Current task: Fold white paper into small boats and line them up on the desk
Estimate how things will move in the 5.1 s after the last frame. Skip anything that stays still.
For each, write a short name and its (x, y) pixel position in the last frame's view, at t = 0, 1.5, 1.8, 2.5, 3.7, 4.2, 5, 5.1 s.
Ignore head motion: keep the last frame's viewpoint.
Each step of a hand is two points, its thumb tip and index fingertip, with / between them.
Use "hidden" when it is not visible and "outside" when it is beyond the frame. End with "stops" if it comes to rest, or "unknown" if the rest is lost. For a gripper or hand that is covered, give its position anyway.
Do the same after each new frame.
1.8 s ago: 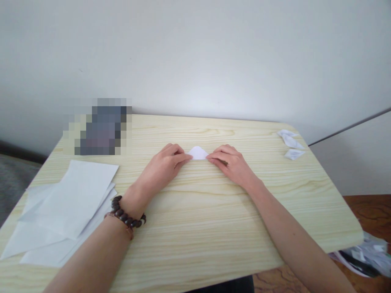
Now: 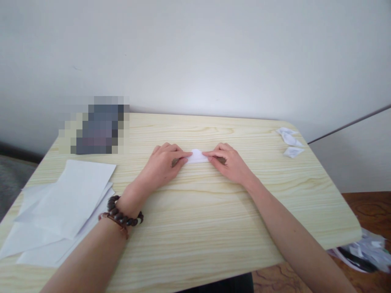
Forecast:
left hand: (186, 158)/(193, 155) (179, 161)/(194, 165) (187, 164)/(194, 156) (191, 160)/(194, 157) (187, 158)/(192, 154) (194, 158)/(193, 159) (195, 160)/(196, 154) (194, 160)/(196, 154)
right hand: (210, 157)/(201, 155) (221, 157)/(207, 164) (210, 163)/(204, 163) (203, 158)/(200, 158) (211, 157)/(208, 160) (208, 160)/(203, 161) stops

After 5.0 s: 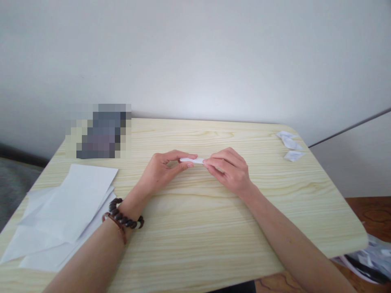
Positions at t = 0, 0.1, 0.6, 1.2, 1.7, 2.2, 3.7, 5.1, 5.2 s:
left hand: (195, 164)/(196, 159) (195, 164)/(196, 158) (194, 163)/(196, 160) (194, 162)/(193, 158) (189, 157)/(192, 157) (188, 152)/(191, 152) (196, 168)/(199, 166) stops
right hand: (208, 166)/(204, 166) (208, 167)/(204, 167) (207, 167)/(203, 167) (208, 161)/(205, 162) (208, 159)/(206, 163) (210, 165)/(201, 158) (205, 169)/(205, 168) (205, 165)/(204, 165) (205, 165)/(205, 164)

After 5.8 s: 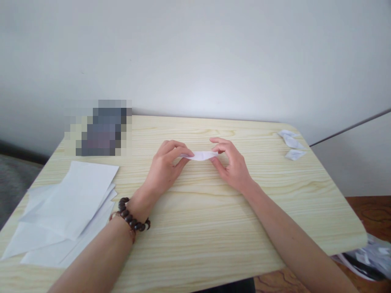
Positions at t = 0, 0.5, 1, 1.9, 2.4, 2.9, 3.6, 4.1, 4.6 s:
left hand: (190, 156)/(193, 156) (193, 158)/(199, 156) (190, 152)/(185, 151) (188, 154)/(190, 155) (188, 152)/(189, 150) (186, 151)/(184, 149) (187, 156)/(195, 154) (188, 159)/(200, 157) (197, 162)/(200, 156)
right hand: (213, 157)/(211, 152) (208, 162)/(206, 159) (211, 160)/(206, 159) (212, 159)/(206, 158) (210, 159)/(212, 150) (216, 152)/(217, 153) (210, 162)/(208, 162) (212, 159)/(207, 160) (215, 156)/(211, 158)

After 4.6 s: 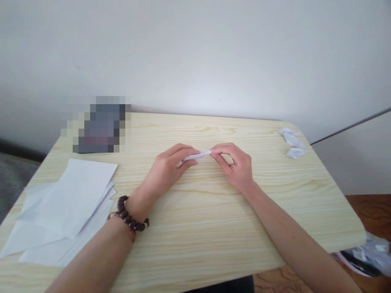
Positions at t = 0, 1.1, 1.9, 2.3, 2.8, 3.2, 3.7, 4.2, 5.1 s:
partly folded white paper boat: (195, 156) (194, 164) (197, 164) (198, 163) (198, 164) (200, 160) (196, 163) (193, 167) (187, 174)
left hand: (196, 160)/(200, 154) (202, 173)/(196, 172) (203, 178)/(198, 170) (202, 176)/(200, 168) (205, 175)/(196, 175) (204, 170)/(193, 176) (205, 168)/(196, 174) (203, 169)/(194, 177) (203, 168)/(202, 177)
right hand: (215, 154)/(211, 156) (209, 162)/(211, 155) (213, 156)/(217, 152) (214, 155)/(218, 149) (212, 160)/(212, 151) (213, 157)/(215, 148) (209, 162)/(213, 151) (207, 164)/(210, 156) (204, 168)/(203, 167)

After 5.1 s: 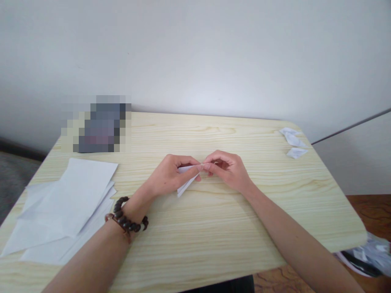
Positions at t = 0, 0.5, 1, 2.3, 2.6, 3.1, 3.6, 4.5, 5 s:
partly folded white paper boat: (188, 173) (184, 176) (188, 170) (187, 173) (188, 170) (199, 160) (210, 159) stops
left hand: (204, 168)/(202, 176) (202, 170)/(198, 183) (202, 169)/(201, 177) (202, 171)/(199, 181) (202, 169)/(201, 176) (201, 165)/(200, 159) (200, 161)/(191, 152) (197, 155)/(192, 150) (195, 156)/(193, 156)
right hand: (204, 167)/(204, 167) (205, 174)/(199, 175) (208, 164)/(207, 168) (204, 171)/(206, 177) (206, 170)/(208, 174) (210, 160)/(211, 161) (206, 165)/(210, 159) (208, 161)/(211, 161) (204, 166)/(207, 157)

